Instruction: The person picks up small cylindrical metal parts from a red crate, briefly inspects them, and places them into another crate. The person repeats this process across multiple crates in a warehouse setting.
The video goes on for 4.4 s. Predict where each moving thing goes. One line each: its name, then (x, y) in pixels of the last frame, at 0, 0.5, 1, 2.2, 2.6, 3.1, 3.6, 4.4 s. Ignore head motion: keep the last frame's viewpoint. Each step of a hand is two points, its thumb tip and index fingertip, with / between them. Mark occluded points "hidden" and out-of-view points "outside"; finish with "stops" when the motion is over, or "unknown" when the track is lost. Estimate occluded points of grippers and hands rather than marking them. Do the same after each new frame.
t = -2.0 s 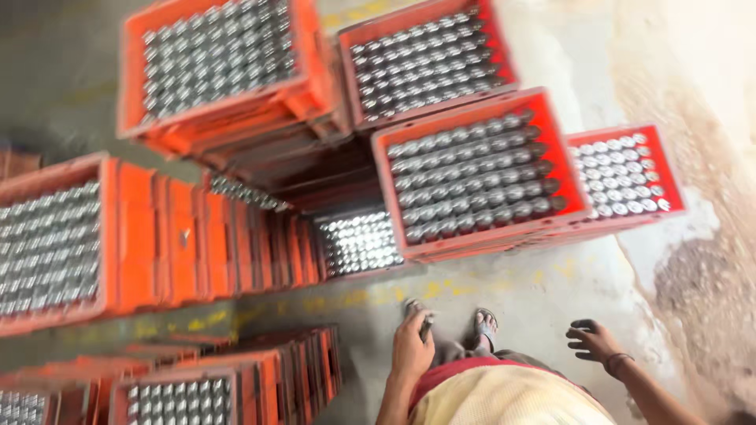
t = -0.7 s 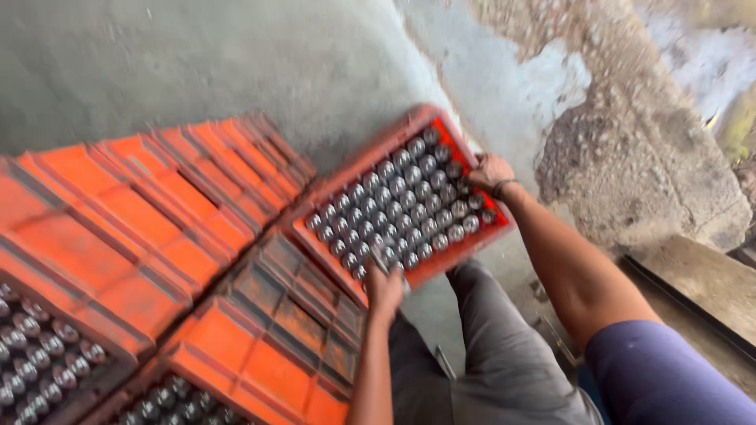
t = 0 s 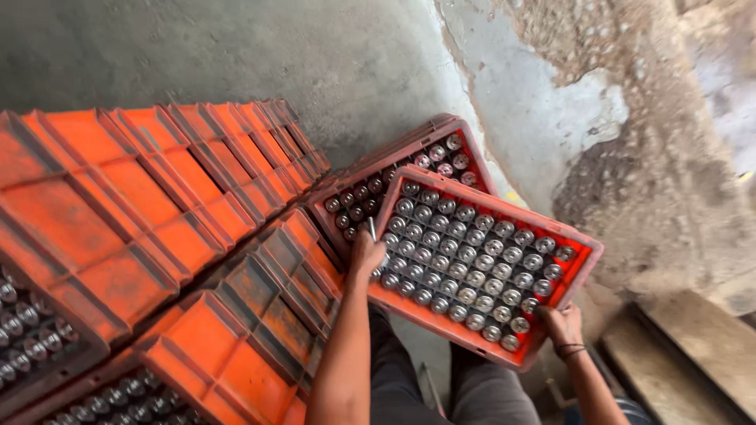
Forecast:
red crate of metal cylinders: (472, 267) (530, 367) (367, 391) outside outside outside stops
metal rod tool: (372, 230) (370, 327) (186, 422) outside outside outside outside outside
left hand: (388, 229)/(378, 219) (388, 347)/(386, 327) outside/(219, 422) outside outside outside outside outside
right hand: (525, 287)/(524, 282) (646, 391)/(644, 366) (546, 365)/(534, 360) (263, 412)/(270, 395) outside/(198, 420) outside outside outside

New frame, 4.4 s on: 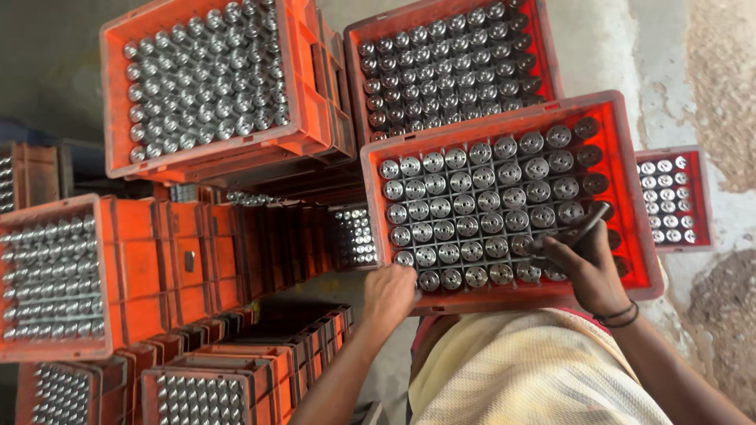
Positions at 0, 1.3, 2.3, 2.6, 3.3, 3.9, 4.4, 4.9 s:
metal rod tool: (581, 231) (526, 224) (613, 202) (638, 196) (610, 206) (558, 220) (660, 183) (621, 210)
shiny metal cylinder: hidden (492, 283) (418, 294) (414, 287) stops
shiny metal cylinder: (429, 281) (429, 281) (429, 281) (429, 281) (417, 277) (517, 267) (426, 287) (430, 286)
left hand: (419, 288)/(410, 285) (502, 283)/(492, 265) (426, 301)/(406, 283) (415, 300)/(403, 279) (448, 287)/(430, 264) (526, 270)/(526, 261) (432, 296)/(422, 276) (462, 289)/(440, 273)
right hand: (553, 243)/(569, 225) (500, 235)/(512, 220) (724, 158)/(733, 151) (614, 203)/(624, 189) (585, 213)/(595, 194) (533, 230)/(544, 222) (623, 193)/(638, 188) (590, 218)/(602, 211)

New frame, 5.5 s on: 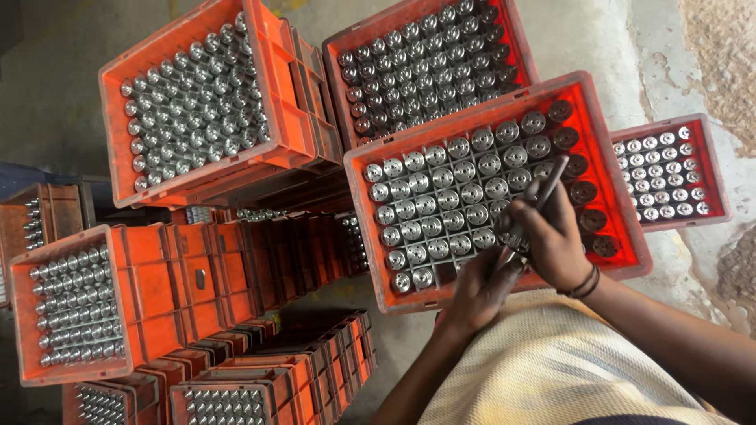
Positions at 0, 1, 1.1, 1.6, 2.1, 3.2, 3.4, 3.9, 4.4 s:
metal rod tool: (542, 197) (585, 189) (560, 197) (631, 160) (623, 183) (622, 181) (684, 160) (645, 189) (607, 197)
shiny metal cylinder: (508, 255) (449, 272) stops
shiny metal cylinder: hidden (481, 256) (511, 262) (464, 277) hidden (466, 269) stops
shiny metal cylinder: (491, 264) (491, 264) (491, 264) (491, 264) (469, 271) (531, 267) (484, 273) hidden hidden
shiny metal cylinder: (515, 259) (515, 259) (515, 259) (515, 259) (515, 259) (515, 259) (515, 259) (523, 260) (581, 256)
left hand: (520, 262)/(523, 269) (497, 263)/(494, 245) (528, 274)/(514, 257) (473, 286)/(459, 269) (453, 280)/(480, 269) (549, 280)/(534, 262) (489, 286)/(485, 262) (499, 259)/(510, 248) (564, 268)/(560, 253)
right hand: (520, 208)/(533, 193) (558, 196)/(570, 188) (539, 205)/(551, 195) (592, 168)/(610, 157) (590, 196)/(607, 183) (587, 185)/(599, 182) (642, 168)/(658, 163) (613, 197)/(629, 187) (574, 207)/(589, 199)

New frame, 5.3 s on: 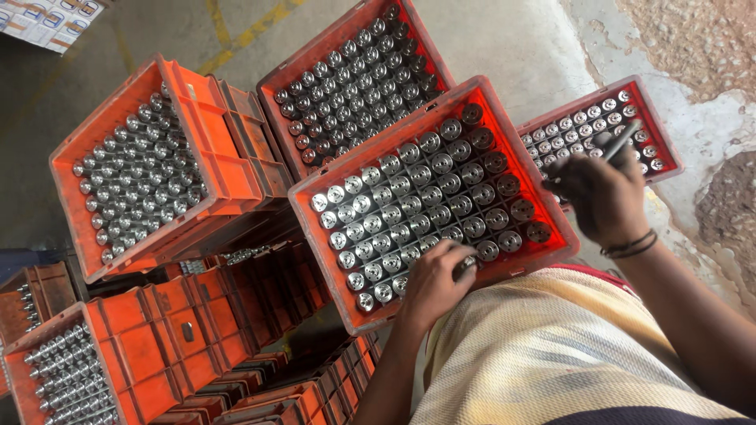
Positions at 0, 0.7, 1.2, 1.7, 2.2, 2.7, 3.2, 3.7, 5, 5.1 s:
metal rod tool: (611, 150) (556, 184) (614, 143) (603, 172) (548, 189) (638, 152) (639, 165) (564, 183) (638, 162) (634, 164)
shiny metal cylinder: (537, 231) (537, 231) (537, 231) (537, 231) (537, 231) (537, 231) (524, 236) (521, 245) (535, 231) (535, 231)
left hand: (471, 272)/(468, 253) (512, 260)/(501, 247) (496, 272)/(485, 253) (502, 242)/(512, 227) (526, 248)/(519, 239) (507, 255)/(504, 233) (521, 245)/(515, 222) (531, 239)/(528, 235) (526, 219)/(499, 212) (530, 217)/(506, 215)
right hand: (584, 163)/(599, 146) (527, 191)/(543, 175) (577, 151)/(597, 137) (572, 178)/(591, 168) (521, 200)/(536, 187) (600, 158)/(622, 147) (604, 167)/(622, 157) (535, 194)/(553, 182) (604, 168)/(622, 158) (599, 169)/(617, 159)

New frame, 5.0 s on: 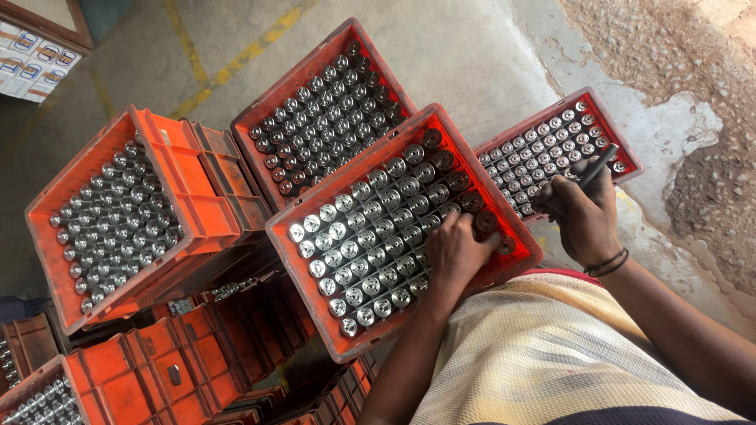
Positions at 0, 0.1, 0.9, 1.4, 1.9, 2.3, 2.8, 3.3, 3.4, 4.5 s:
metal rod tool: (589, 172) (586, 174) (555, 184) (589, 169) (556, 173) (533, 187) (514, 176) (492, 198) (513, 194) (532, 193)
shiny metal cylinder: (486, 222) (486, 224) (504, 250) (468, 214) (468, 214) (468, 214) (468, 214) (484, 221) stops
shiny metal cylinder: (466, 235) (466, 235) (466, 235) (468, 238) (485, 243) (496, 251) (469, 242) (465, 233) stops
shiny metal cylinder: (446, 245) (446, 245) (446, 245) (446, 245) (446, 245) (446, 245) (443, 248) (441, 250) (430, 253) (493, 251)
left hand: (497, 232)/(473, 228) (501, 231)/(479, 230) (525, 260)/(509, 245) (482, 245)/(455, 233) (499, 245)/(494, 231) (518, 260)/(500, 237) (480, 258)/(460, 236) (453, 255)/(435, 244) (453, 263)/(442, 242) (512, 258)/(512, 247)
right hand: (560, 180)/(575, 169) (556, 181)/(571, 171) (533, 189)/(547, 175) (561, 179)/(575, 164) (528, 184)/(542, 172) (512, 195)/(521, 185) (504, 193)/(511, 180) (497, 223)/(501, 205) (509, 210)/(519, 198) (518, 196)/(530, 186)

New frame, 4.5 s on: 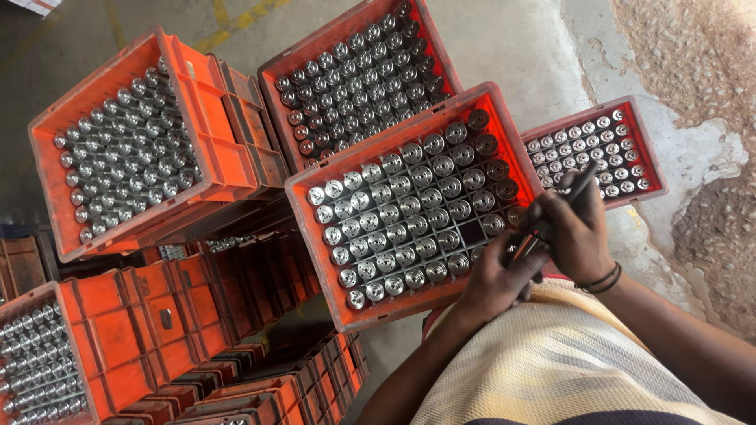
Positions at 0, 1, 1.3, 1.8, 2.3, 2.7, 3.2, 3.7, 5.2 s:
metal rod tool: (572, 194) (572, 182) (540, 199) (610, 171) (568, 181) (525, 198) (573, 178) (530, 191) (495, 207)
shiny metal cylinder: (524, 247) (471, 231) (471, 231) (471, 231) (471, 231) (471, 231) (471, 231) (471, 231) hidden
shiny metal cylinder: (449, 241) (456, 245) (500, 255) (449, 240) stops
shiny metal cylinder: (426, 248) (426, 248) (426, 248) (426, 248) (431, 251) (488, 257) (430, 249) stops
shiny metal cylinder: (405, 255) (405, 255) (405, 255) (405, 255) (405, 255) (405, 255) (406, 256) (433, 268) (407, 256)
shiny metal cylinder: (385, 262) (385, 262) (385, 262) (385, 262) (385, 262) (385, 262) (385, 262) (385, 262) (464, 266)
left hand: (541, 257)/(539, 246) (469, 256)/(466, 240) (515, 260)/(511, 251) (448, 263)/(424, 236) (426, 256)/(444, 233) (504, 263)/(499, 252) (423, 269)/(400, 249) (452, 271)/(449, 255) (470, 273)/(468, 262)
right hand: (556, 195)/(571, 187) (541, 187)/(559, 179) (506, 204)/(526, 198) (578, 174)/(598, 164) (538, 187)/(556, 177) (503, 203)/(519, 191) (542, 181)/(561, 170) (501, 200)/(515, 189) (473, 214)/(486, 204)

